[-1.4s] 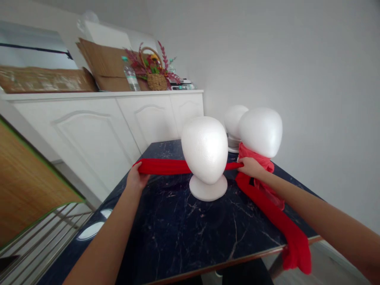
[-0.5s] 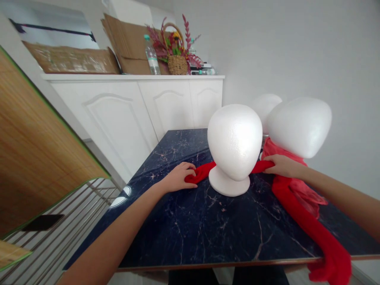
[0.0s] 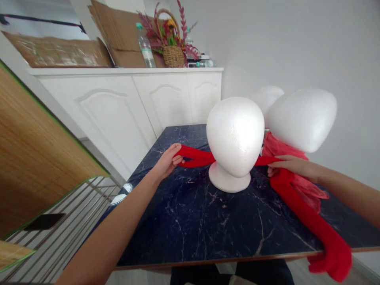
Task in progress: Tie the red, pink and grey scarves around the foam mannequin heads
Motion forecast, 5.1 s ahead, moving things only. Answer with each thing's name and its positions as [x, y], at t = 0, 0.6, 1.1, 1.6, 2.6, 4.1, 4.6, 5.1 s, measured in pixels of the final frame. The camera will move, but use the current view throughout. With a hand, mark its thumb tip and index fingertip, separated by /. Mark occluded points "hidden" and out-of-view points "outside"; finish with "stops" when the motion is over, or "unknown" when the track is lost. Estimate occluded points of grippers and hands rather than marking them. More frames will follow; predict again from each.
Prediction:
red scarf: [264, 161] [264, 179] [253, 205] [235, 198] [225, 186] [235, 194] [243, 200] [250, 193]
left hand: [181, 146]/[182, 149] [183, 165]/[178, 151] [219, 178]/[222, 185] [234, 197]/[239, 190] [211, 186]/[208, 185] unknown
right hand: [268, 165]/[271, 171] [278, 196]/[280, 199] [239, 189]/[238, 187] [231, 182]/[226, 182] [262, 177]/[258, 177] [250, 179]/[248, 171] [243, 221]/[247, 226] [248, 230]/[243, 231]

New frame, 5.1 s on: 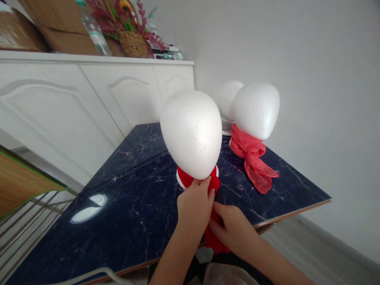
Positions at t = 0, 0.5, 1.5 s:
red scarf: [214, 184] [214, 193] [269, 226]
white foam mannequin head: [192, 137] [192, 137] [271, 148]
left hand: [212, 189]/[211, 180] [211, 180]/[207, 178] [247, 222]/[240, 174]
right hand: [212, 218]/[208, 220] [221, 248]/[218, 252] [268, 213]/[263, 164]

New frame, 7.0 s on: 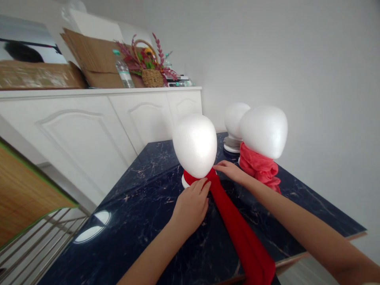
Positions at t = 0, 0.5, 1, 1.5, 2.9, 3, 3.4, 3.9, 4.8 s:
red scarf: [217, 190] [219, 194] [216, 194] [213, 195] [194, 186] [194, 184] [221, 178] [219, 182] [192, 176]
white foam mannequin head: [195, 150] [195, 150] [195, 150] [195, 150] [195, 150] [195, 150] [195, 150] [198, 146] [138, 129]
left hand: [206, 198]/[211, 183] [208, 188]/[209, 184] [205, 191]/[207, 188] [200, 195]/[202, 196] [180, 195]/[183, 196] [175, 193]/[178, 194] [148, 188]/[156, 186] [207, 170]/[193, 153] [150, 147]/[143, 138]
right hand: [213, 168]/[215, 168] [212, 174]/[214, 175] [213, 170]/[212, 168] [217, 158]/[212, 158] [230, 155]/[229, 157] [231, 152]/[229, 154] [231, 141]/[227, 144] [227, 153]/[222, 154] [211, 183]/[205, 185]

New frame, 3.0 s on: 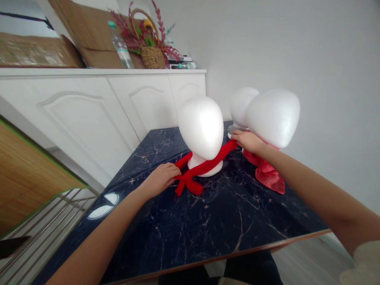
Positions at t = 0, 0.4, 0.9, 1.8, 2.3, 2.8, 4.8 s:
red scarf: [197, 170] [224, 166] [220, 168] [195, 162] [196, 162] [196, 163] [172, 189]
white foam mannequin head: [202, 133] [202, 133] [203, 130] [140, 113] [139, 121] stops
left hand: [178, 178]/[181, 179] [152, 172]/[159, 171] [210, 157]/[196, 139] [152, 133]/[146, 123] [148, 137]/[146, 130] [135, 141]/[135, 137] unknown
right hand: [235, 139]/[233, 142] [236, 128]/[231, 132] [231, 140]/[227, 141] [214, 169]/[208, 171] unknown

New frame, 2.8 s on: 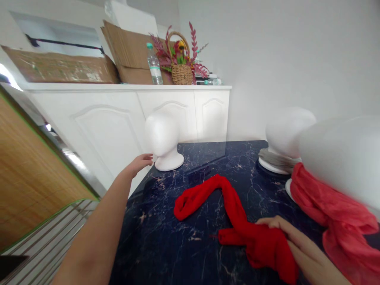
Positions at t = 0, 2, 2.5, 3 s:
red scarf: [236, 214] [188, 226] [176, 232] hidden
right hand: [272, 238]/[261, 230] [180, 148]/[182, 146] [186, 151]/[187, 151] unknown

